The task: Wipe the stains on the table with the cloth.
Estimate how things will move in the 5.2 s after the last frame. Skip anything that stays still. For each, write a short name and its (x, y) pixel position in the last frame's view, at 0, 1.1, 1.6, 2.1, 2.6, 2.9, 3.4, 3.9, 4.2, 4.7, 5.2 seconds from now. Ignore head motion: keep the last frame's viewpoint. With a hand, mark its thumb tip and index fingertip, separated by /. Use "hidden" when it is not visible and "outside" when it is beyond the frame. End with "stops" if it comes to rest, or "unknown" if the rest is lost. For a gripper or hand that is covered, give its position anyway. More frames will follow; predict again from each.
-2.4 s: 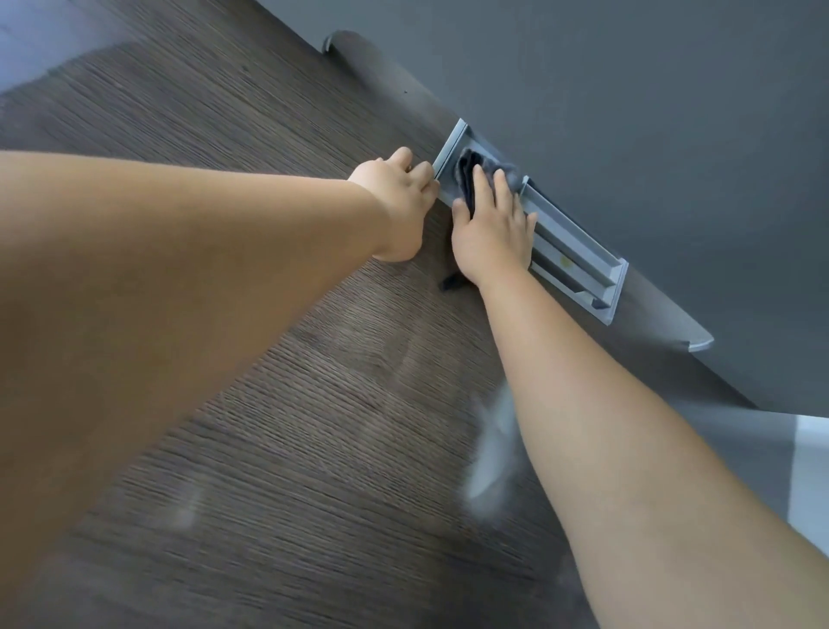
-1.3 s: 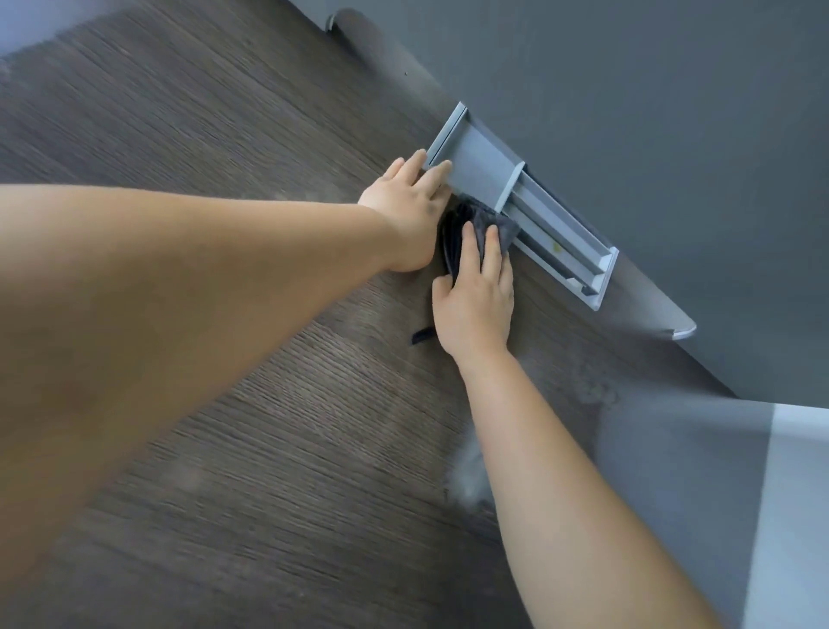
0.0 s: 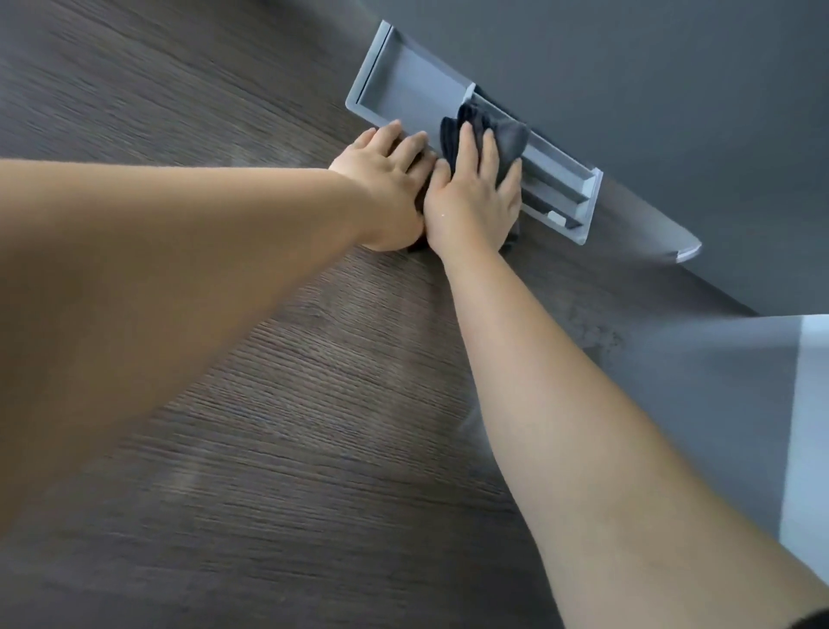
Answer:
grey and purple cloth: (482, 162) (527, 207) (479, 184) (516, 207) (567, 229) (495, 192) (583, 238) (496, 160) (534, 187) (524, 184) (525, 185)
right hand: (449, 160)/(472, 122) (493, 223)/(530, 175) (446, 159)/(485, 131) (491, 172)/(523, 157) (545, 210)/(565, 200) (463, 163)/(484, 151) (574, 218)/(601, 202) (473, 126)/(503, 110) (511, 158)/(536, 135) (497, 156)/(528, 130) (501, 165)/(536, 138)

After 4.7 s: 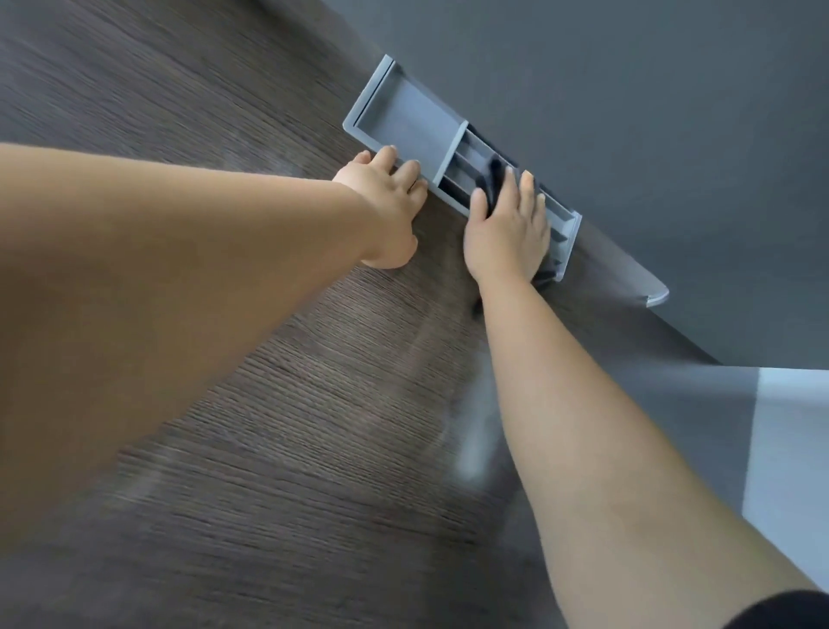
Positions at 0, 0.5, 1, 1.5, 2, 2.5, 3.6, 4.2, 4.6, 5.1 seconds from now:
grey and purple cloth: (508, 218) (508, 219) (473, 186) (544, 269) (563, 342) (601, 384) (551, 526) outside (546, 621) outside
left hand: (417, 227)/(420, 170) (419, 230)/(423, 168) (410, 235)/(424, 171) (427, 253)/(424, 190) (477, 361)/(479, 316) (504, 417)/(512, 368) (413, 623)/(418, 555) outside/(427, 626) outside outside
right hand: (484, 189)/(515, 169) (487, 198)/(521, 177) (450, 164)/(482, 142) (522, 247)/(558, 228) (543, 317)/(573, 294) (580, 361)/(607, 338) (520, 508)/(550, 472) outside/(488, 622) (506, 612)/(536, 563) outside

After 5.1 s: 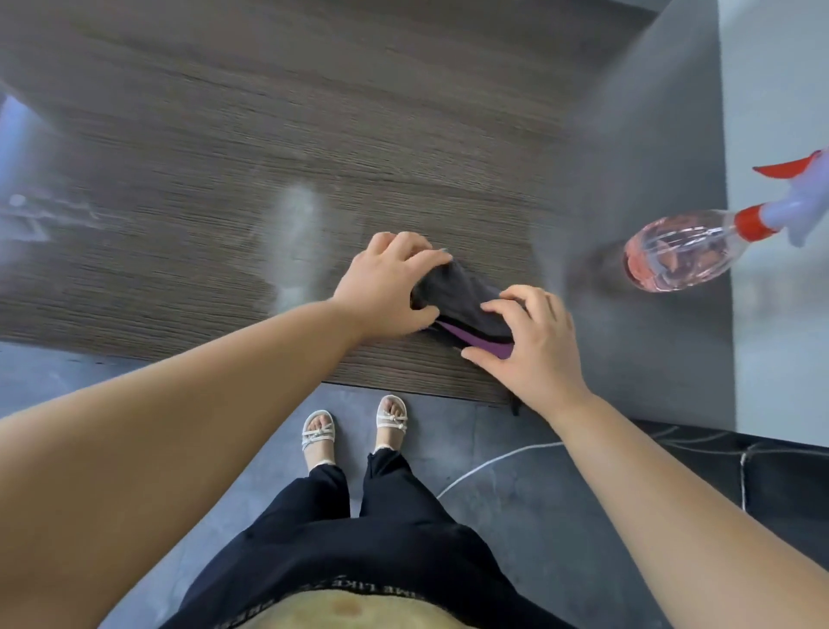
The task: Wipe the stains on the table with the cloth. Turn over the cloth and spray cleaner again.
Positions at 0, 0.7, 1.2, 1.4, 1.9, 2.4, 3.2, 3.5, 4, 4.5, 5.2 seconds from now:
grey and purple cloth: (466, 309) (463, 312) (468, 304) (477, 309) (475, 311) (478, 284) (495, 220) (469, 294) (466, 300) (472, 280) (486, 256)
left hand: (436, 307)/(448, 253) (448, 277)/(445, 277) (459, 239)/(462, 237) (460, 251)/(467, 247) (410, 341)/(429, 323) (495, 206)/(496, 213) (449, 247)/(478, 241) (440, 351)/(442, 318) (420, 384)/(425, 319) (421, 300)/(432, 284) (470, 265)/(479, 223)
right hand: (463, 352)/(484, 308) (490, 312)/(493, 300) (509, 296)/(507, 285) (541, 296)/(533, 278) (500, 362)/(499, 327) (513, 286)/(526, 259) (536, 274)/(528, 260) (461, 365)/(473, 325) (466, 397)/(479, 346) (508, 297)/(504, 290) (472, 324)/(483, 281)

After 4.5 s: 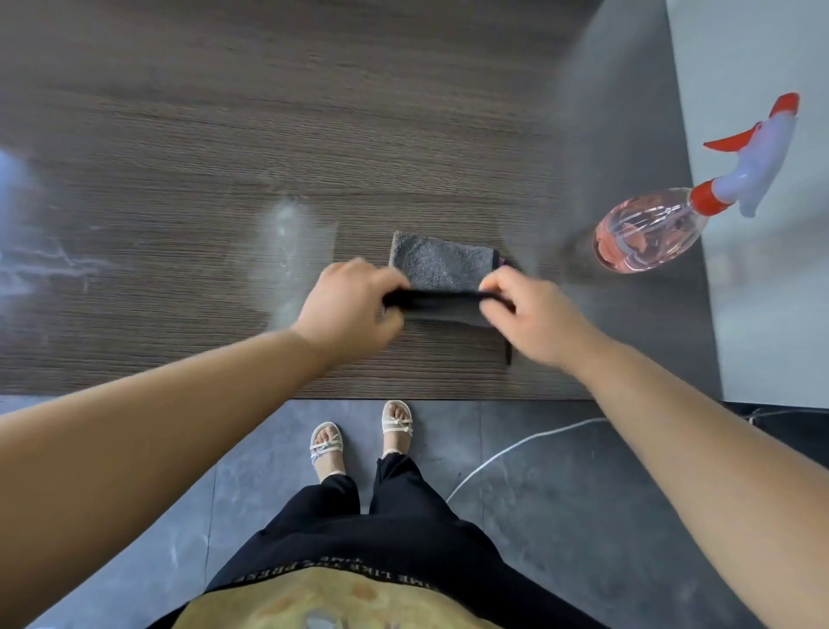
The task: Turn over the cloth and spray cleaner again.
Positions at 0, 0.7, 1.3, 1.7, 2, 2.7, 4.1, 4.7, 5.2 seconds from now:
grey and purple cloth: (446, 283) (458, 257) stops
pink spray bottle with red trigger: (686, 210) (686, 210) (689, 209) (667, 217) (627, 241) (537, 368) (554, 359) (530, 331) (544, 360)
left hand: (395, 309)/(407, 292) (443, 269)/(448, 226) (457, 285)/(453, 248) (457, 289)/(454, 248) (432, 300)/(434, 259) (428, 340)/(435, 275) stops
right hand: (482, 296)/(478, 289) (452, 326)/(458, 282) (641, 214)/(700, 202) (646, 180)/(729, 148) (624, 193)/(638, 152) (469, 307)/(456, 277) (487, 299)/(476, 281) (461, 265)/(450, 232) (465, 301)/(453, 271)

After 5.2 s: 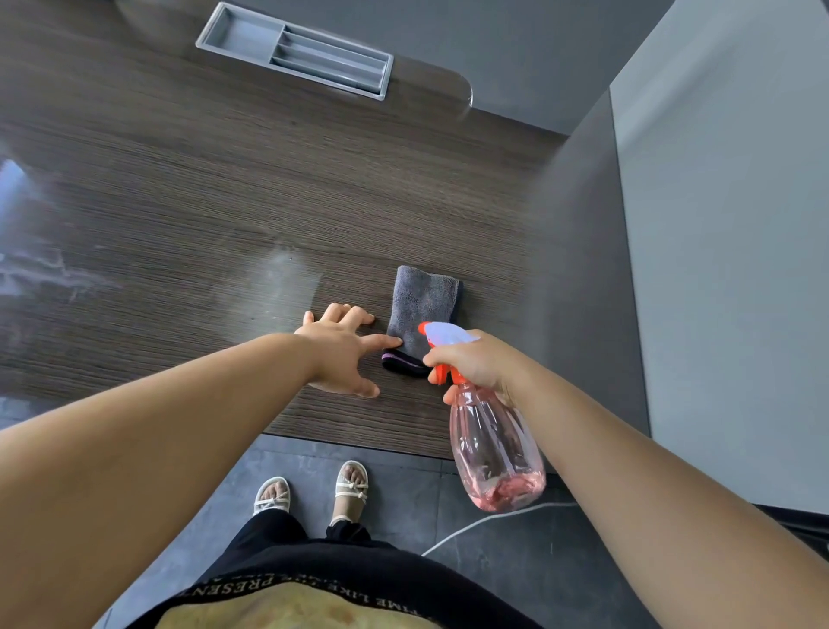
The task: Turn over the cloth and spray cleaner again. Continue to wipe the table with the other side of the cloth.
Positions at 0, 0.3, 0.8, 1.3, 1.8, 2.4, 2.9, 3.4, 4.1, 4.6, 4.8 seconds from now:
grey and purple cloth: (420, 315) (420, 315) (420, 315) (420, 315) (420, 315) (420, 315) (420, 315) (420, 315) (420, 317) (436, 328) (433, 342)
pink spray bottle with red trigger: (487, 421) (504, 446) (498, 390) (501, 442) (494, 422) (558, 362) (597, 303) (611, 292) stops
left hand: (381, 388)/(401, 332) (382, 389)/(402, 333) (381, 389)/(401, 332) (379, 389)/(402, 332) (380, 389)/(402, 333) (393, 374)/(403, 334) (405, 386)/(404, 335) (396, 393)/(404, 331) (389, 367)/(394, 321) (386, 360)/(386, 324) (376, 344)/(376, 314)
right hand: (423, 357)/(417, 330) (439, 376)/(434, 359) (448, 320)/(448, 312) (433, 371)/(427, 346) (446, 345)/(442, 321) (558, 288)/(575, 267) (556, 299)/(601, 283) (534, 335)/(581, 340) (415, 322)/(446, 314) (412, 374)/(421, 330) (414, 348)/(431, 309)

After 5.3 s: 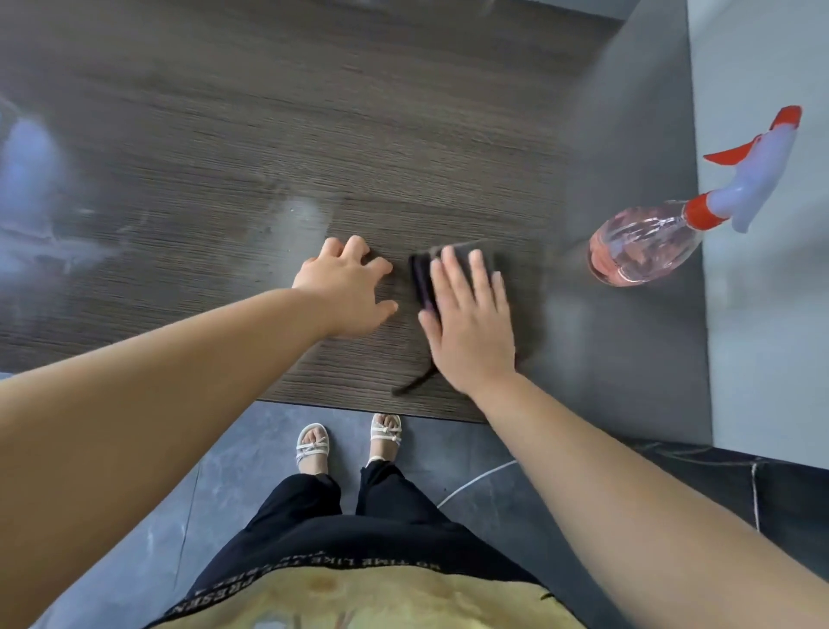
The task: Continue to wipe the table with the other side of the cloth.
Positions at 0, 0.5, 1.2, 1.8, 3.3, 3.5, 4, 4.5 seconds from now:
grey and purple cloth: (456, 298) (465, 380) (477, 297) (399, 271) (514, 121) (435, 131) (460, 111) (485, 51)
left hand: (399, 296)/(389, 257) (403, 308)/(405, 275) (329, 300)/(345, 271) (332, 218)/(347, 191) (365, 155)/(371, 127) (363, 150)/(372, 126) (375, 135)/(353, 56) (375, 139)/(354, 64)
right hand: (423, 310)/(439, 266) (443, 399)/(445, 352) (432, 280)/(478, 254) (374, 302)/(377, 255) (488, 120)/(518, 92) (403, 152)/(414, 114) (435, 130)/(439, 100) (458, 56)/(472, 25)

